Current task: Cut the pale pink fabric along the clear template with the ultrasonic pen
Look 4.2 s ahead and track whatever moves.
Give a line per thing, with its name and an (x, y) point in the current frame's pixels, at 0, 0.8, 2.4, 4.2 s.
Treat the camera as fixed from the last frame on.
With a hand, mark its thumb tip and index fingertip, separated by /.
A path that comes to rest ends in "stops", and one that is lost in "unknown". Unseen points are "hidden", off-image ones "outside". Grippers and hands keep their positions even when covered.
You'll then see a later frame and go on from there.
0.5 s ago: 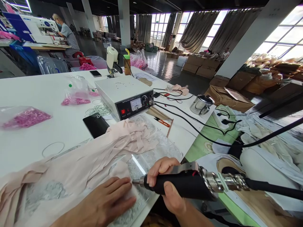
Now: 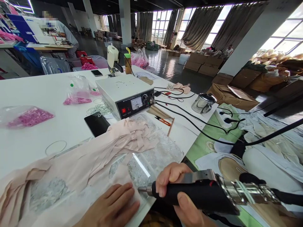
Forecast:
pale pink fabric piece: (122, 199) (123, 201) (127, 203) (126, 208)
left hand: (123, 214)/(139, 203) (120, 206)/(133, 192) (124, 207)/(133, 194) (119, 215)/(131, 200)
right hand: (181, 197)/(172, 185) (174, 194)/(169, 184) (177, 200)/(168, 189) unknown

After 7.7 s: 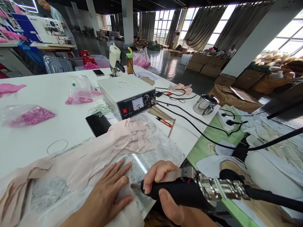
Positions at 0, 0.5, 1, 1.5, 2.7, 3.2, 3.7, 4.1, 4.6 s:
black ultrasonic pen: (185, 192) (181, 180) (180, 177) (173, 172) (189, 157) (178, 161) (163, 168) (163, 168) hidden
pale pink fabric piece: (124, 213) (123, 213) (123, 210) (124, 208) (117, 217) outside outside outside outside
left hand: (130, 193)/(127, 187) (129, 193)/(126, 187) (129, 193)/(126, 188) (129, 194)/(126, 189) (101, 211)/(106, 198) outside outside outside outside
right hand: (157, 193)/(156, 181) (161, 180)/(158, 169) (158, 177)/(155, 169) (155, 173)/(154, 164) (188, 158)/(182, 155) unknown

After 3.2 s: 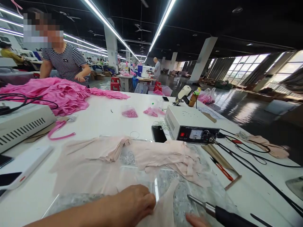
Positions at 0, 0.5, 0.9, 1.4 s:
black ultrasonic pen: outside (212, 214) (212, 214) hidden
pale pink fabric piece: (159, 211) (111, 223) (101, 163) (92, 169)
left hand: (150, 212)/(148, 217) (96, 224)/(108, 214) (80, 160)/(92, 164) (68, 169)/(85, 170)

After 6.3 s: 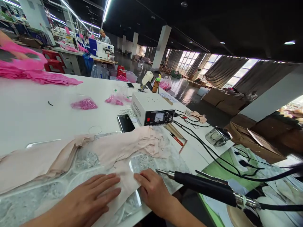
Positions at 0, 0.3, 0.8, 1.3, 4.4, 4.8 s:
pale pink fabric piece: (111, 192) (119, 195) (122, 193) (132, 187) hidden hidden
left hand: (111, 205)/(126, 194) (106, 213)/(122, 201) (124, 192)/(140, 192) (137, 190)/(151, 189) unknown
right hand: (145, 181)/(133, 177) (157, 182)/(144, 173) (168, 187)/(160, 177) (170, 187)/(163, 179) (173, 190)/(166, 182) (204, 188)/(200, 169)

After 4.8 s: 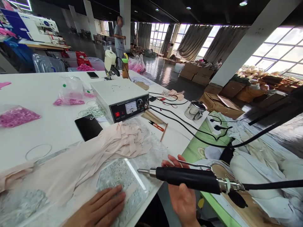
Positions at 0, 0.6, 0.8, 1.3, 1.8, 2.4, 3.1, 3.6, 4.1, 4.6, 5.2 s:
black ultrasonic pen: (189, 178) (177, 180) (176, 180) (174, 182) (181, 183) (178, 184) (163, 190) (170, 197) (170, 199) (183, 197) (186, 206)
right hand: (186, 184)/(180, 159) (177, 177)/(166, 170) (175, 177)/(165, 171) (169, 176)/(161, 173) (178, 179)/(168, 174) (174, 178)/(165, 175) (159, 184)/(150, 180) (167, 190)/(156, 185) (164, 192)/(155, 188) (171, 189)/(162, 180) (169, 193)/(161, 183)

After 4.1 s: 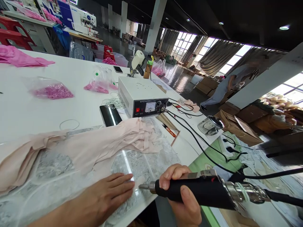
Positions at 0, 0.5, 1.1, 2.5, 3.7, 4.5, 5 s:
black ultrasonic pen: (198, 192) (204, 192) (206, 198) (199, 183) (205, 199) (194, 204) (186, 211)
pale pink fabric piece: (92, 213) (94, 217) (78, 225) (83, 208) (80, 213) (76, 218) (72, 219)
left hand: (116, 195)/(137, 192) (122, 199)/(135, 194) (116, 194)/(128, 187) (117, 208)/(142, 192) (118, 210)/(145, 190) (116, 204)/(143, 188) (116, 203)/(143, 190)
right hand: (185, 187)/(175, 181) (191, 186)/(181, 177) (188, 189)/(180, 179) (185, 175)/(177, 168) (193, 192)/(181, 180) (180, 195)/(171, 187) (176, 204)/(164, 193)

